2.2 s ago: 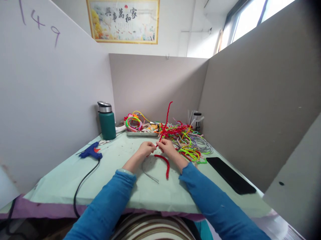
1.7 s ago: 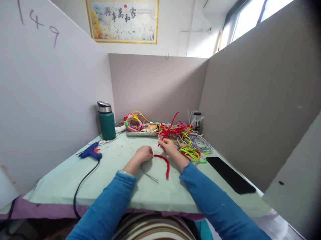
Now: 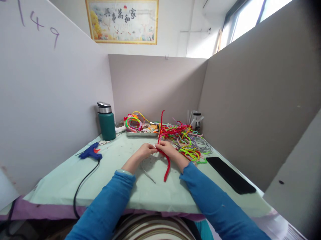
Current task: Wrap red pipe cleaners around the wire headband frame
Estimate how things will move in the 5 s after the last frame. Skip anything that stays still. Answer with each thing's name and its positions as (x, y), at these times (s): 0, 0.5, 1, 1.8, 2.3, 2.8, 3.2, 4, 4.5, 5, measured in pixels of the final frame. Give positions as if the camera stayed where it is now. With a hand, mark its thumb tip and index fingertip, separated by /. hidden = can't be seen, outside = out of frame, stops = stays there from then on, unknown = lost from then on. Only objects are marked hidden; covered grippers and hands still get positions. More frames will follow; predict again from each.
long red pipe cleaner: (161, 127) (158, 128) (155, 136) (150, 138) (152, 156) (147, 159) (145, 160) (143, 167) stops
left hand: (159, 150)/(155, 153) (157, 150)/(157, 152) (158, 148)/(159, 149) (158, 147)/(159, 149) (158, 147)/(158, 149) (153, 146)/(153, 148) (151, 146)/(150, 149) (153, 146)/(153, 148) stops
right hand: (156, 146)/(159, 149) (156, 143)/(159, 148) (157, 143)/(159, 148) (159, 139)/(157, 147) (160, 138)/(158, 149) (156, 142)/(155, 147) (152, 151)/(154, 151) (156, 150)/(155, 154) stops

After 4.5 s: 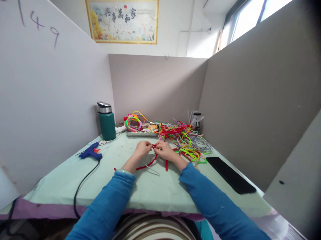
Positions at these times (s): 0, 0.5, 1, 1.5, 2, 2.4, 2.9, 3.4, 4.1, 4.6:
long red pipe cleaner: (142, 167) (142, 168) (142, 168) (141, 169) (141, 169) (140, 168) (143, 162) (146, 159) (149, 157) (151, 156)
left hand: (152, 146)/(152, 149) (153, 147)/(153, 150) (156, 149)/(154, 152) (154, 151)/(154, 153) (153, 150)/(153, 153) (152, 151)/(152, 153) (152, 151)/(152, 152) (159, 150)/(156, 152) (161, 150)/(159, 152) (161, 151)/(159, 152)
right hand: (156, 149)/(156, 154) (156, 147)/(155, 147) (157, 149)/(155, 149) (157, 149)/(156, 150) (156, 149)/(155, 148) (156, 153)/(152, 152) (154, 149)/(154, 150) (157, 145)/(158, 149) (159, 144)/(160, 147) (160, 142)/(162, 145)

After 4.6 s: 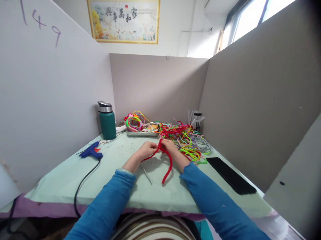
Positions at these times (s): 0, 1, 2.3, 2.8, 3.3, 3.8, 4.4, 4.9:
wire headband partly wrapped in red: (161, 147) (162, 147) (155, 143) (156, 143) (155, 143) (155, 143) (157, 145) (158, 146)
long red pipe cleaner: (151, 156) (161, 128) (147, 153) (147, 153) (148, 153) (149, 153) (149, 159) (149, 159)
left hand: (161, 151)/(160, 152) (162, 148)/(163, 145) (153, 144)/(152, 145) (156, 145)/(154, 144) (155, 141)/(152, 144) (155, 142)/(153, 145) (157, 146)/(157, 147) (156, 146)/(157, 148)
right hand: (161, 142)/(162, 145) (158, 143)/(162, 149) (154, 147)/(155, 148) (152, 151)/(153, 151) (154, 150)/(155, 152) (156, 147)/(155, 150) (157, 142)/(157, 147) (157, 143)/(159, 146)

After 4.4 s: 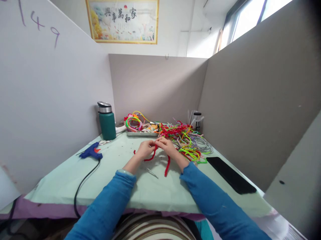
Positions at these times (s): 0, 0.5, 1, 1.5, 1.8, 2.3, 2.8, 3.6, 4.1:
long red pipe cleaner: (149, 159) (149, 159) (149, 156) (149, 156) (150, 155) (150, 155) (150, 155) (148, 151) (136, 144)
left hand: (157, 146)/(157, 147) (156, 146)/(157, 148) (154, 144)/(154, 149) (154, 144)/(153, 148) (153, 145)/(153, 149) (153, 144)/(154, 148) (154, 143)/(154, 147) (154, 137)/(153, 145) (156, 144)/(158, 142)

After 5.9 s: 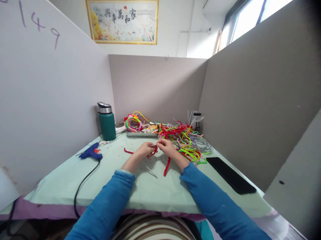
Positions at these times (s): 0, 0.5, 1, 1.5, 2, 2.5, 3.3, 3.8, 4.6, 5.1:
long red pipe cleaner: (146, 156) (147, 158) (148, 156) (148, 156) (147, 153) (139, 141) (136, 144) (137, 145) (146, 157) (145, 159)
left hand: (157, 150)/(156, 150) (159, 148)/(156, 149) (155, 142)/(154, 148) (155, 140)/(154, 148) (154, 137)/(154, 144) (158, 144)/(155, 147) (155, 142)/(154, 146) (155, 146)/(157, 143) (156, 146)/(156, 149) (158, 145)/(155, 150)

